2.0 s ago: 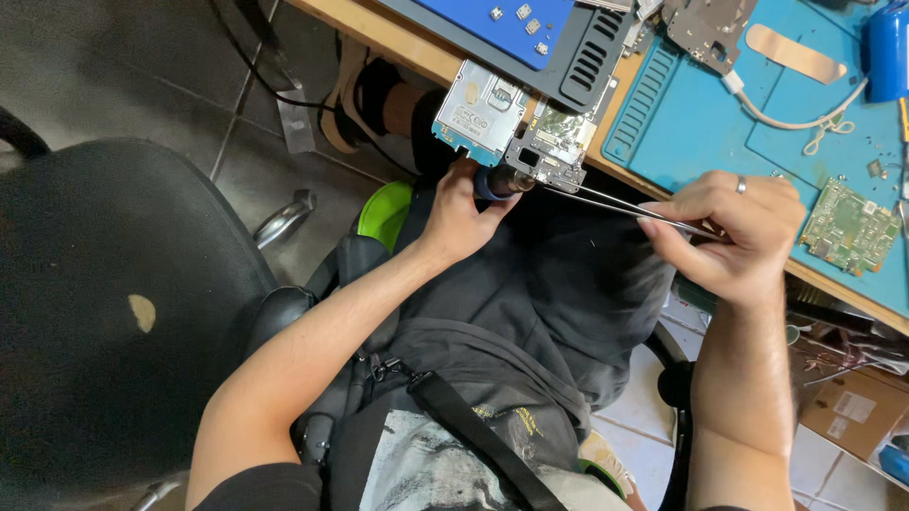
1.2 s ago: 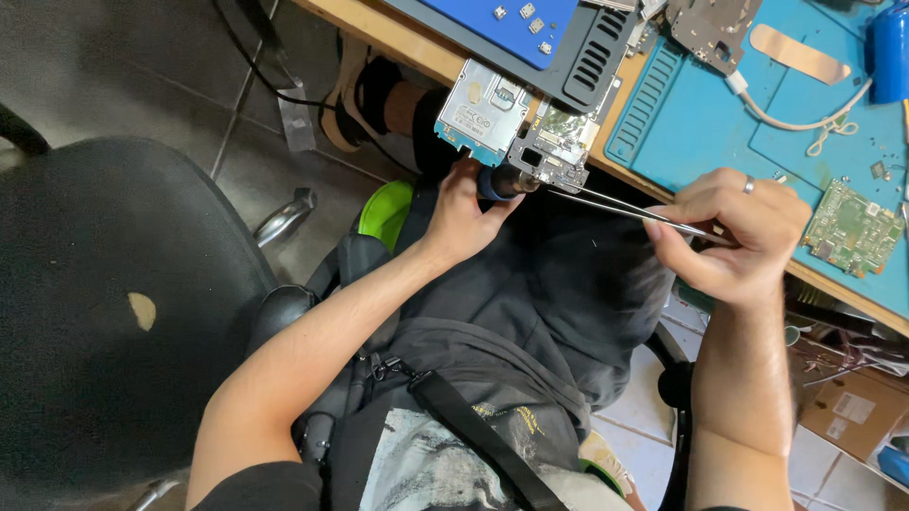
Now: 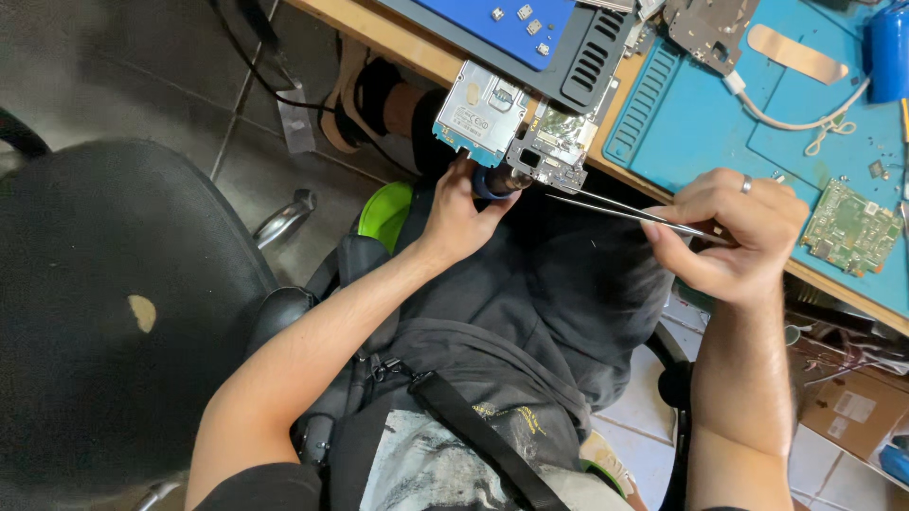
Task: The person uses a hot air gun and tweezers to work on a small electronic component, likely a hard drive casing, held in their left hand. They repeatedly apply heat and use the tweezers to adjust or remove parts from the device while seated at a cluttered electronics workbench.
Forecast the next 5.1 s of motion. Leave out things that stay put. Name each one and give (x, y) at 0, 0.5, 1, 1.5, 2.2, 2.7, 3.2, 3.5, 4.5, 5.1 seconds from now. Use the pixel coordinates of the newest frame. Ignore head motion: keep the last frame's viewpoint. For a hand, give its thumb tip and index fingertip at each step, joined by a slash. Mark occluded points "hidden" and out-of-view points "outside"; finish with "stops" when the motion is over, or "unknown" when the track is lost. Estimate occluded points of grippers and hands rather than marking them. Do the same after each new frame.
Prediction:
left hand: (517, 193)/(494, 183) (517, 193)/(499, 178) (512, 193)/(484, 180) (513, 191)/(486, 178) (512, 191)/(495, 168) (514, 192)/(501, 163) (514, 194)/(499, 179) (516, 192)/(500, 175) (518, 193)/(504, 187) (517, 195)/(504, 183)

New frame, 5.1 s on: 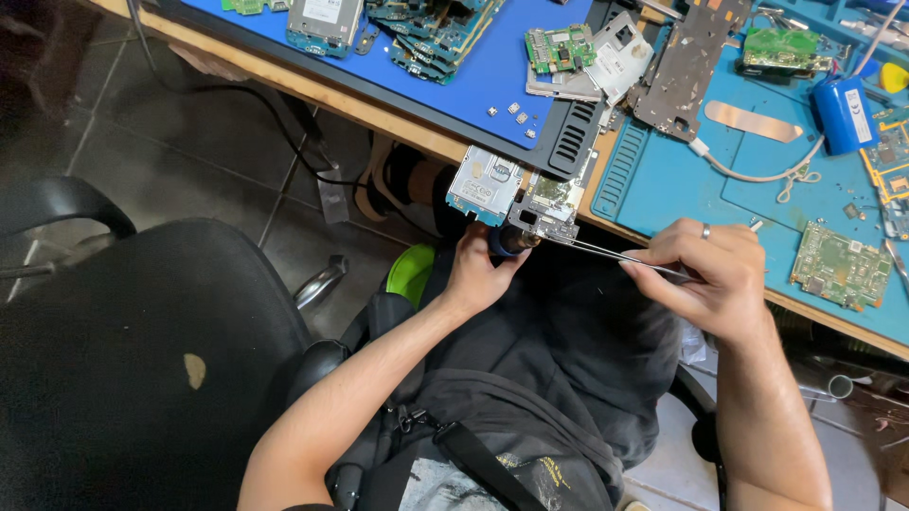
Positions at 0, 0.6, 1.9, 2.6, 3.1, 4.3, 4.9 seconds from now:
hot air gun with blue handle: (508, 241) (509, 242) (490, 237) (486, 233) (487, 232) (484, 237) (494, 238)
metal tweezers: (625, 258) (626, 259) (640, 211) (597, 172) (599, 172) (549, 330) (569, 314)
tiny metal connector: (552, 234) (552, 234) (564, 164) (524, 129) stops
left hand: (526, 251)/(514, 241) (526, 251)/(514, 241) (508, 243)/(485, 232) (501, 239)/(485, 220) (499, 238)/(485, 220) (504, 237)/(485, 224) (511, 240)/(490, 227)
right hand: (626, 261)/(644, 267) (626, 261)/(642, 269) (649, 213)/(661, 229) (593, 171)/(607, 177) (597, 174)/(608, 178) (546, 347)/(542, 373) (561, 340)/(566, 373)

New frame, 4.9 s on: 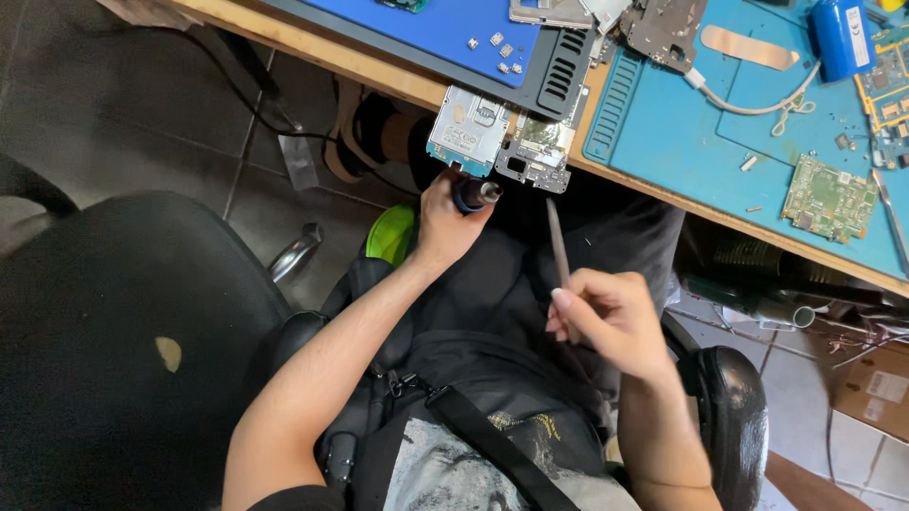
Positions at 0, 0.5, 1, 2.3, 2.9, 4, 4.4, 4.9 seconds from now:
metal tweezers: (561, 267) (623, 217) (618, 205) (585, 248) (605, 216) (617, 214) (599, 201) (587, 193)
left hand: (493, 194)/(470, 181) (495, 203)/(470, 182) (506, 206)/(476, 196) (496, 188)/(465, 162) stops
right hand: (554, 294)/(559, 326) (638, 221)/(636, 216) (633, 202)/(630, 207) (610, 259)/(603, 288) (627, 226)/(619, 252) (633, 220)/(625, 242) (615, 205)/(607, 228) (605, 200)/(598, 223)

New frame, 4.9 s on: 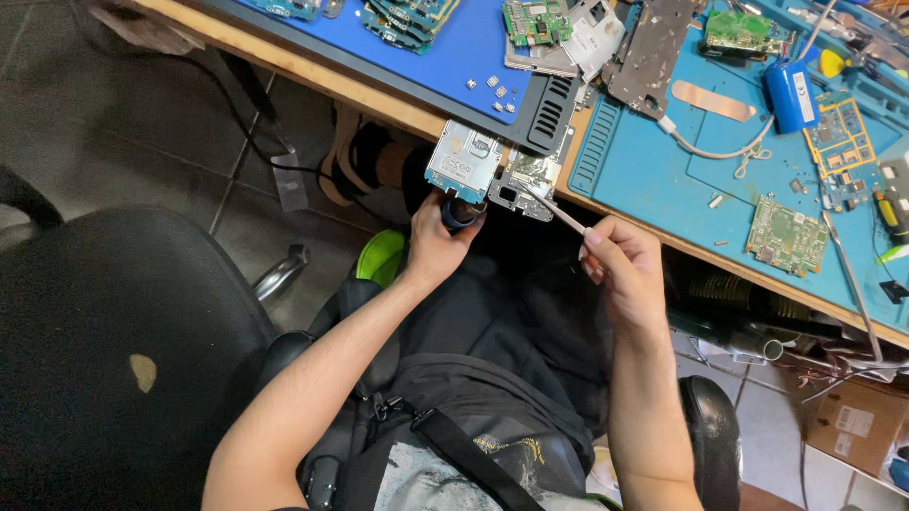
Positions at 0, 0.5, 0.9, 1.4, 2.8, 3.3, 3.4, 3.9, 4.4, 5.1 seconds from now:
metal tweezers: (572, 223) (576, 225) (575, 242) (574, 260) (567, 234) (557, 247) (558, 256) (590, 280) (611, 73) outside
long phone motherboard with silver shields: (533, 168) (534, 167) (533, 181) (538, 186) (529, 197) (526, 216) (529, 221) (556, 242) (560, 33) outside
right hand: (589, 230)/(583, 252) (593, 231)/(587, 253) (590, 248)/(590, 270) (589, 268)/(590, 290) (586, 241)/(582, 263) (576, 251)/(575, 273) (578, 261)/(578, 283) (615, 293)/(615, 315) (642, 85)/(641, 118) outside

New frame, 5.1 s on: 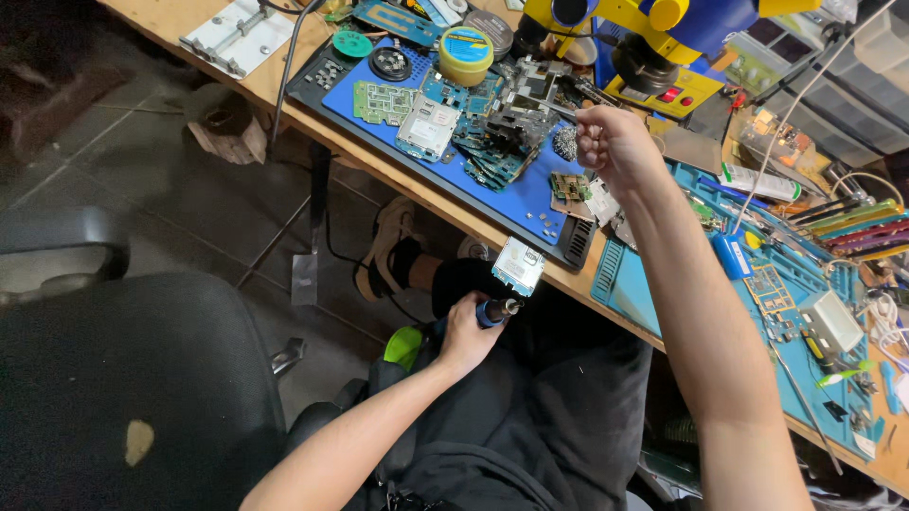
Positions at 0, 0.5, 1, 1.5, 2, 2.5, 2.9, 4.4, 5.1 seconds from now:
hot air gun with blue handle: (496, 311) (495, 311) (495, 311) (494, 312) (492, 313) (483, 318) stops
metal tweezers: (571, 114) (557, 119) (557, 123) (568, 126) (629, 144) (695, 282) (732, 334) (745, 197) (806, 212)
long dark phone motherboard: (644, 214) (644, 214) (644, 214) (644, 214) (644, 214) (644, 214) (644, 214) (710, 181) (744, 180)
right hand: (575, 112)/(578, 128) (562, 117)/(565, 132) (566, 125)/(565, 140) (582, 128)/(582, 143) (643, 151)/(634, 172) (705, 315)/(675, 308) (698, 353)/(704, 337) (697, 207)/(722, 214) (740, 215)/(769, 232)

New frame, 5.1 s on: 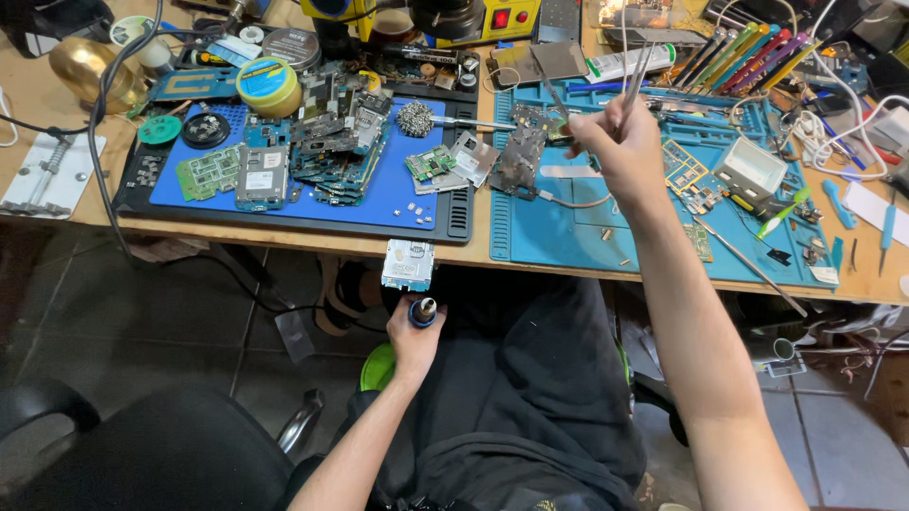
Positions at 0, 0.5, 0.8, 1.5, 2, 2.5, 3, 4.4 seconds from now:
metal tweezers: (632, 88) hidden hidden hidden (534, 300) (518, 311) (517, 295) (530, 317)
long dark phone motherboard: (551, 88) (589, 124) (580, 129) (556, 211) (502, 304) (488, 315) (483, 300) (476, 290)
right hand: (576, 120)/(612, 123) (621, 153)/(550, 146) (615, 153)/(544, 139) (591, 232)/(519, 231) (531, 306)/(478, 320) (514, 323)/(469, 333) (513, 300)/(466, 303) (502, 336)/(520, 322)

